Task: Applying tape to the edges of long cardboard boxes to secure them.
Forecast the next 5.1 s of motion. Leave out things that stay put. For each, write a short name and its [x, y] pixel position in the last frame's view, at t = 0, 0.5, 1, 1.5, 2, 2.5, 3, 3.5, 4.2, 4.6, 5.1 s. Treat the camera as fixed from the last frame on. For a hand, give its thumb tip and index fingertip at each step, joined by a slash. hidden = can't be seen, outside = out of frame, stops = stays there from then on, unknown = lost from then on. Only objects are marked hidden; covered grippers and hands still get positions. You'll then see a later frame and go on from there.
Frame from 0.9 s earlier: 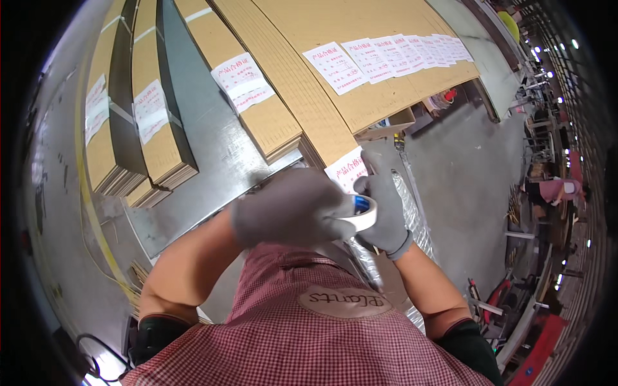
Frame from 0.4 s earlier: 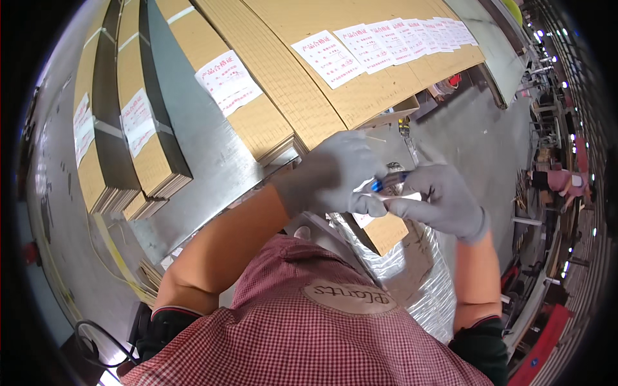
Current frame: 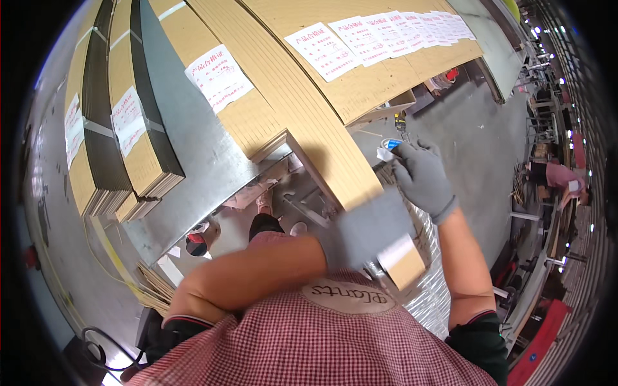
roll of white tape with blue core: [390, 149] [400, 147] [303, 207] [381, 177] [406, 163] [353, 193] [307, 218] [379, 185] [395, 181] [398, 194] [374, 215]
long bundle of flat cardboard boxes: [319, 140] [319, 140] [332, 147] [344, 159] [344, 159] [344, 159] [339, 159] [349, 189] [367, 199] [384, 225] [386, 240]
left hand: [390, 228]/[396, 218] [305, 213]/[300, 211] [304, 229]/[287, 216] [368, 199]/[378, 166] [391, 249]/[382, 242] [322, 190]/[323, 183] [309, 238]/[284, 227] [381, 202]/[377, 174] [374, 232]/[356, 236] [368, 225]/[354, 225] [354, 248]/[341, 242]
right hand: [397, 164]/[394, 163] [399, 163]/[392, 157] [340, 201]/[343, 161] [405, 186]/[399, 175] [414, 189]/[406, 181] [350, 162]/[343, 154] [345, 205]/[352, 159] [406, 187]/[408, 176] [410, 196]/[403, 202] [404, 201]/[395, 205] [393, 244]/[396, 237]

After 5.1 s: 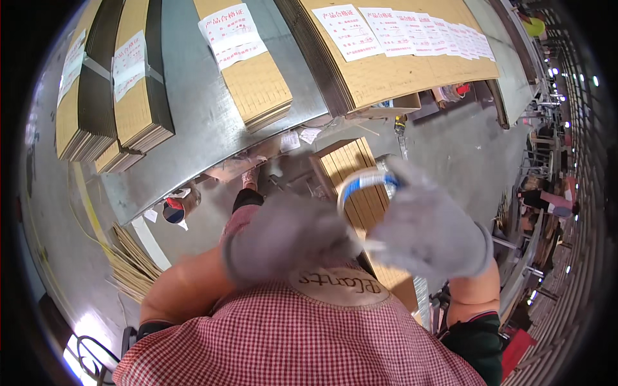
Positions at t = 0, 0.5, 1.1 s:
roll of white tape with blue core: [369, 207] [327, 201] [293, 195]
long bundle of flat cardboard boxes: [377, 236] [366, 213] [356, 225]
left hand: [341, 240]/[327, 231] [327, 193]/[327, 194] [286, 219]/[259, 204]
right hand: [385, 242]/[388, 235] [362, 160]/[359, 142] [333, 186]/[338, 142]

